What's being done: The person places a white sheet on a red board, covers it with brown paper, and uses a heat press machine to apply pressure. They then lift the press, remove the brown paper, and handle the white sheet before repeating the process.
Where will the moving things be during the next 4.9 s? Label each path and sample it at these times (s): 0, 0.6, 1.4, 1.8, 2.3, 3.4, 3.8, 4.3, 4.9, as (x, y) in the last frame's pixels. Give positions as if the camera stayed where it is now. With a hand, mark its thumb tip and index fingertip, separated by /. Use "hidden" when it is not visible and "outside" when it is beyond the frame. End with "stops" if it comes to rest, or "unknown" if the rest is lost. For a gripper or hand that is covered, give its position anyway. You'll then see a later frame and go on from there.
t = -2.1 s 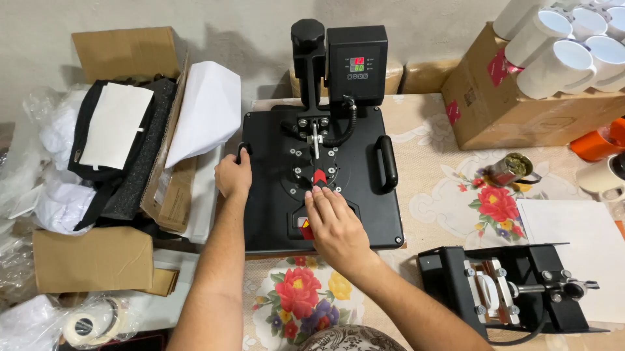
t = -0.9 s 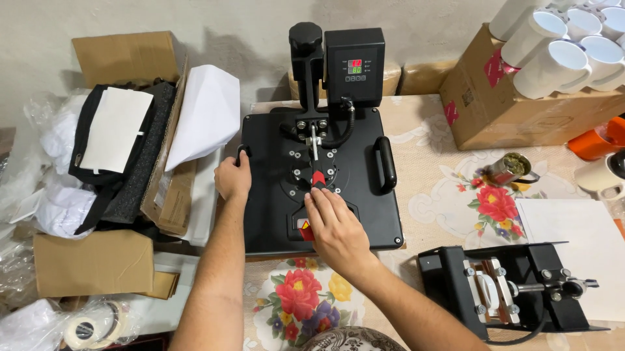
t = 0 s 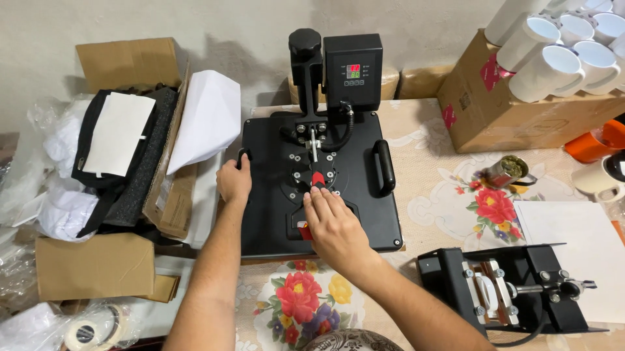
black swing-away heat press: (320, 180) (312, 175) (309, 163) (310, 162) (315, 174) (383, 145) (396, 117) (402, 99) (387, 117)
left hand: (245, 157)/(239, 166) (245, 152)/(235, 150) (240, 154)/(235, 154) (241, 153)/(236, 152) (244, 152)/(237, 158) (323, 169)/(326, 176) (369, 153)/(368, 165) (398, 131)/(398, 145) (355, 190)/(354, 192)
right hand: (317, 220)/(305, 197) (324, 198)/(314, 180) (302, 29)/(308, 31) (304, 34)/(305, 35) (331, 40)/(326, 3) (616, 196)/outside (574, 190)/(580, 181) (543, 209)/(547, 197) (401, 210)/(402, 202)

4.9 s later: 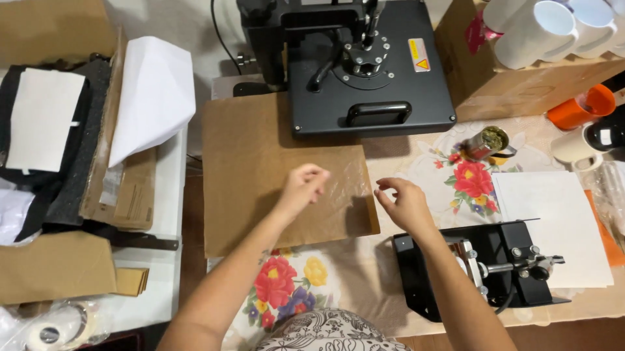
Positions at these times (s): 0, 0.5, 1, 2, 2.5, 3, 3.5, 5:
glossy brown paper sheet: (278, 175) (280, 177) (284, 177) (280, 300) (285, 299) (293, 264) stops
white paper sheet: hidden hidden hidden (286, 158) (286, 158) (286, 158) (286, 158) (233, 141)
left hand: (327, 173)/(327, 175) (214, 174)/(208, 175) (208, 175)/(206, 176) (151, 320)/(143, 334) (179, 292)/(179, 290) (226, 253)/(218, 242) (193, 222)/(194, 217) (183, 177)/(185, 176)
right hand: (377, 192)/(378, 183) (369, 155)/(372, 153) (366, 157)/(368, 157) (428, 323)/(429, 329) (381, 248)/(378, 250) (359, 233)/(364, 219) (334, 180)/(343, 177) (289, 199)/(290, 195)

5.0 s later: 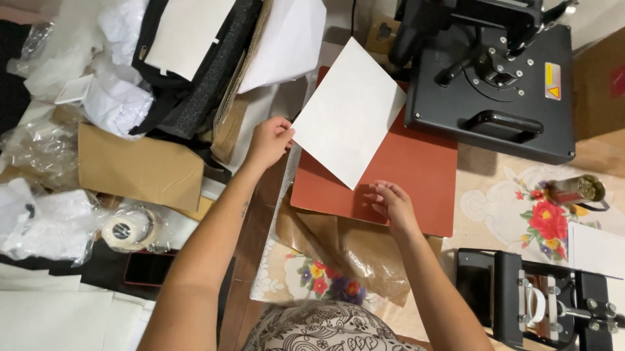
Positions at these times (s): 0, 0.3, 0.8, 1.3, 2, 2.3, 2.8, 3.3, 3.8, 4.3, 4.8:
white paper sheet: (349, 113) (298, 154) outside (1, 343) hidden hidden hidden hidden hidden hidden hidden
white paper sheet: (599, 252) (599, 252) (599, 252) (599, 252) (599, 252) (599, 252) (599, 252) outside outside outside (612, 255)
left hand: (293, 132)/(293, 132) (225, 176)/(229, 174) outside outside (155, 256)/(163, 258) (377, 222)/(380, 218) (351, 225)/(355, 221) (373, 228)/(377, 222) (354, 238)/(359, 233) (362, 226)/(366, 221) (358, 226)/(352, 199)
right hand: (380, 186)/(377, 183) (378, 204)/(373, 202) (322, 199)/(319, 203) (312, 209)/(312, 210) (463, 283)/(458, 278) outside (616, 288)/outside (614, 283)/outside outside outside unknown

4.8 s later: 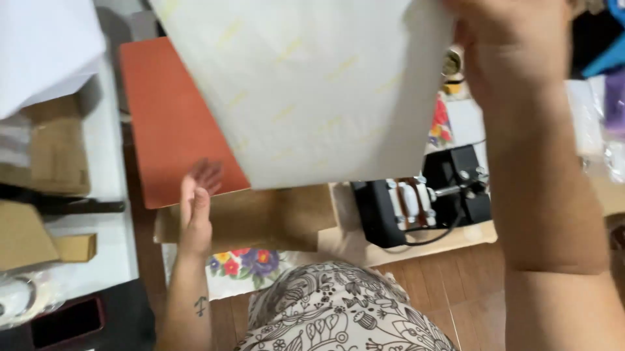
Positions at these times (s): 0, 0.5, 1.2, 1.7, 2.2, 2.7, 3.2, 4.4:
glossy brown paper sheet: (259, 219) (259, 219) (259, 219) (259, 219) (249, 219) (221, 179) (242, 170) (225, 153)
white paper sheet: (415, 129) (112, 171) (161, 107) (121, 111) stops
left hand: (197, 189)/(202, 161) (158, 220)/(164, 207) (190, 155)/(193, 146) (202, 236)/(201, 220) (197, 258)/(200, 249) (136, 126)/(131, 129) (158, 112)/(156, 118) (148, 114)/(148, 113)

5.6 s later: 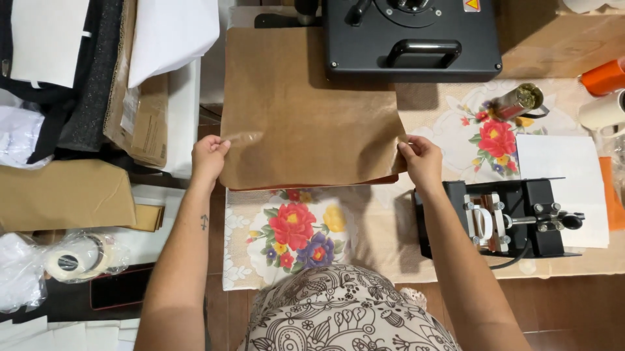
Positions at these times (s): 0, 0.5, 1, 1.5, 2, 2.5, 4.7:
black swing-away heat press: (410, 34) (410, 34) (410, 34) (413, 24) (404, 38) (386, 75) (314, 111)
glossy brown paper sheet: (312, 112) (305, 115) (305, 120) (323, 135) stops
left hand: (228, 143)/(227, 142) (231, 151)/(223, 151) (230, 175)/(222, 164) (230, 174)/(222, 167) (227, 186)/(225, 183) (232, 150)/(229, 145) (229, 87)/(215, 54)
right hand: (400, 145)/(403, 139) (400, 156)/(411, 149) (412, 158)/(415, 148) (429, 46)/(449, 33) (421, 54)/(425, 51) (361, 110)/(360, 98) (340, 69)/(361, 103)

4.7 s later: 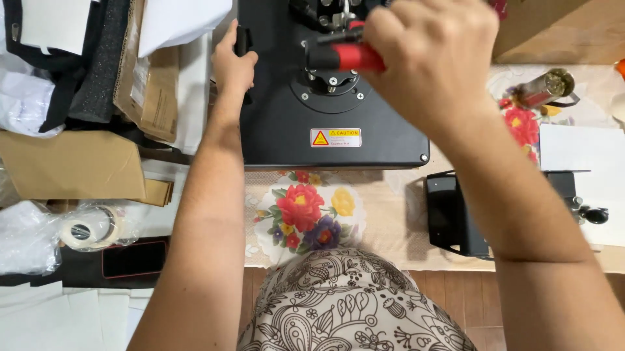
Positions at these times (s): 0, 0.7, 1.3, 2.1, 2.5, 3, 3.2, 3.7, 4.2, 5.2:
black swing-away heat press: (332, 88) (339, 76) (332, 78) stops
metal mate cup with straw: (547, 88) (547, 88) (547, 88) (539, 88) (537, 93) (589, 97) (600, 141) outside outside outside
left hand: (247, 57)/(233, 21) (398, 119)/(396, 84) (415, 117)/(370, 82) (379, 114)/(367, 90) (381, 117)/(368, 96) (382, 112)/(366, 89) (381, 112)/(366, 89) (398, 116)/(376, 91) (397, 115)/(373, 92) (397, 117)/(372, 94)
right hand: (371, 31)/(391, 69) (367, 118)/(364, 121) outside (562, 90)/(555, 100) (555, 96)/(545, 115) outside outside outside outside outside

